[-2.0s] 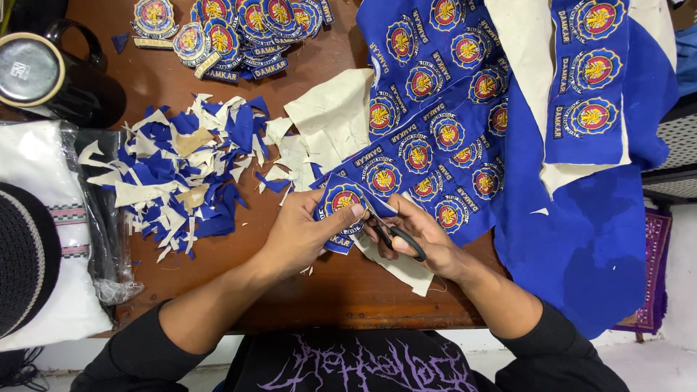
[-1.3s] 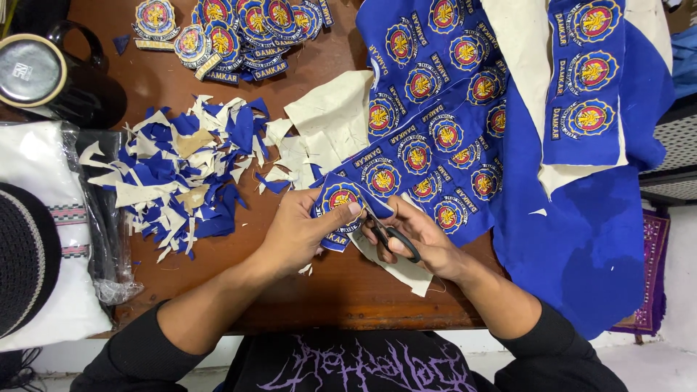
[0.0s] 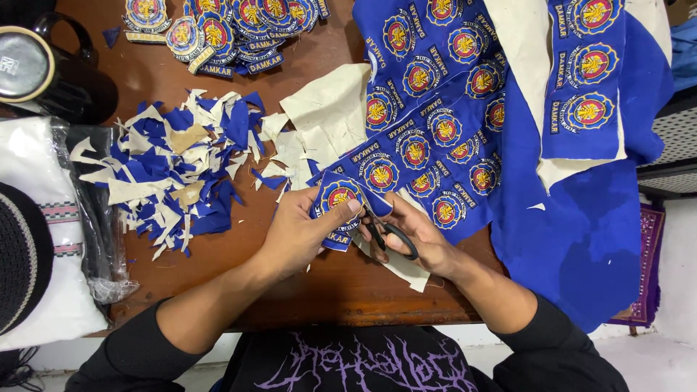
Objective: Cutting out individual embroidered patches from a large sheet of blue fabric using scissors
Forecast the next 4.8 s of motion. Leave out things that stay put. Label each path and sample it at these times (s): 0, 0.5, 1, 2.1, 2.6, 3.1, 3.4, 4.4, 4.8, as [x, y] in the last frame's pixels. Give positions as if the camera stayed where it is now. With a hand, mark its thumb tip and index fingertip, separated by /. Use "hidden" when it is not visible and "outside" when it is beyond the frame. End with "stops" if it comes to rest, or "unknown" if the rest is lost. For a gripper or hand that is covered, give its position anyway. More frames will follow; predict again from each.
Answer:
left hand: [359, 201]/[357, 207] [355, 205]/[354, 211] [357, 198]/[356, 211] [359, 203]/[359, 221] [361, 198]/[361, 220] [358, 207]/[355, 230] [356, 208]/[352, 231] [356, 209]/[351, 232] [353, 206]/[352, 222]

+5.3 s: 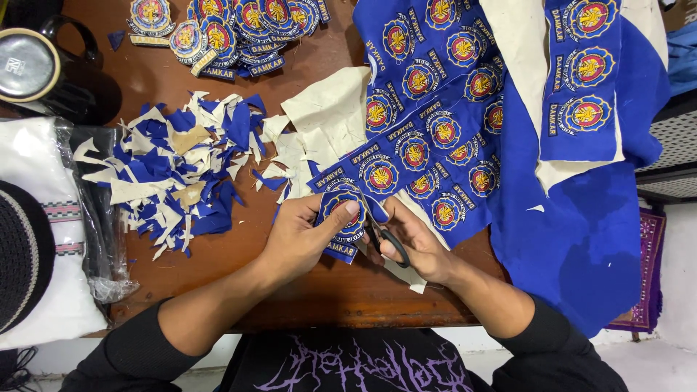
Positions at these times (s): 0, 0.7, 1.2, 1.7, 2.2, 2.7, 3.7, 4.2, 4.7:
blue embroidered DAMKAR patch: [343, 217] [342, 216] [341, 211] [340, 212] [344, 215] [343, 215] [338, 205] [339, 210] [333, 192]
left hand: [357, 205]/[357, 224] [354, 205]/[356, 220] [350, 199]/[352, 204] [354, 202]/[353, 214] [356, 206]/[354, 218] [359, 206]/[359, 214] [345, 193]/[347, 194] [358, 207]/[350, 210] [352, 198]/[346, 200]

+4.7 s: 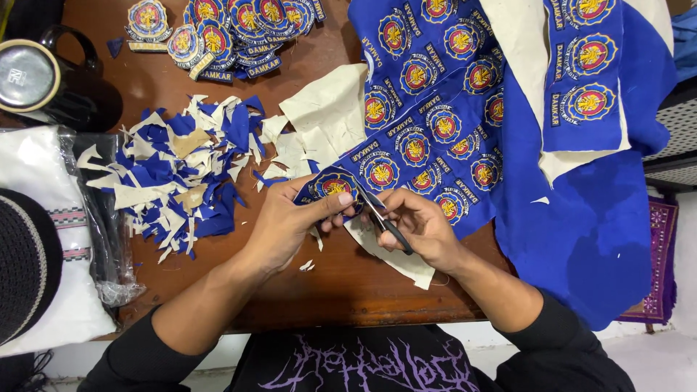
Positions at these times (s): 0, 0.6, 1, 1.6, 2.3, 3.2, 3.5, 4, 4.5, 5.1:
blue embroidered DAMKAR patch: [332, 191] [328, 188] [333, 193] [338, 195] [338, 195] [340, 199] [340, 200] [342, 202] [340, 202] [340, 209]
left hand: [351, 196]/[346, 198] [342, 191]/[335, 205] [349, 195]/[345, 217] [355, 196]/[349, 216] [353, 195]/[346, 218] [359, 201]/[351, 223] [356, 203]/[351, 225] [356, 203]/[352, 226] [348, 194]/[347, 201] [353, 200]/[352, 211]
right hand: [381, 237]/[382, 220] [375, 237]/[370, 224] [382, 233]/[355, 226] [378, 232]/[380, 252] [379, 234]/[381, 253] [383, 235]/[369, 249] [381, 237]/[369, 249] [378, 237]/[364, 246] [375, 234]/[364, 252] [373, 235]/[377, 254]

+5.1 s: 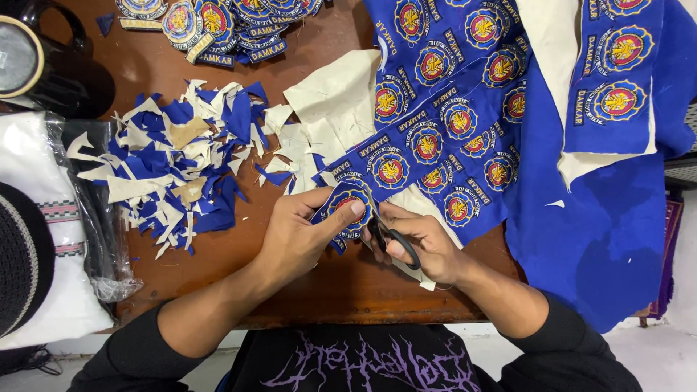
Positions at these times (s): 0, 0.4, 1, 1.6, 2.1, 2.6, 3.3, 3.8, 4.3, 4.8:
right hand: [382, 244]/[384, 261] [385, 254]/[386, 265] [394, 251]/[387, 258] [391, 249]/[388, 257] [385, 251]/[380, 257] [388, 246]/[385, 257] [387, 246]/[384, 261] [389, 255]/[377, 258] [387, 253]/[372, 257] [385, 248]/[371, 256]

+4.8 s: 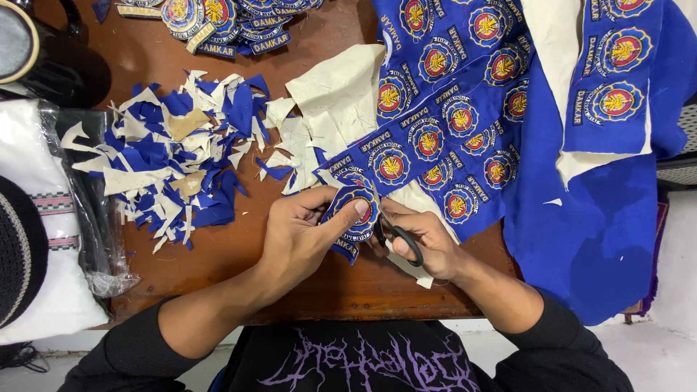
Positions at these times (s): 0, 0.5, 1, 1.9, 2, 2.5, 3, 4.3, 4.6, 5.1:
right hand: [391, 243]/[375, 251] [390, 239]/[384, 250] [391, 242]/[384, 256] [388, 244]/[379, 257] [389, 244]/[379, 255] [394, 245]/[385, 260] [389, 242]/[376, 255] [398, 248]/[391, 265] stops

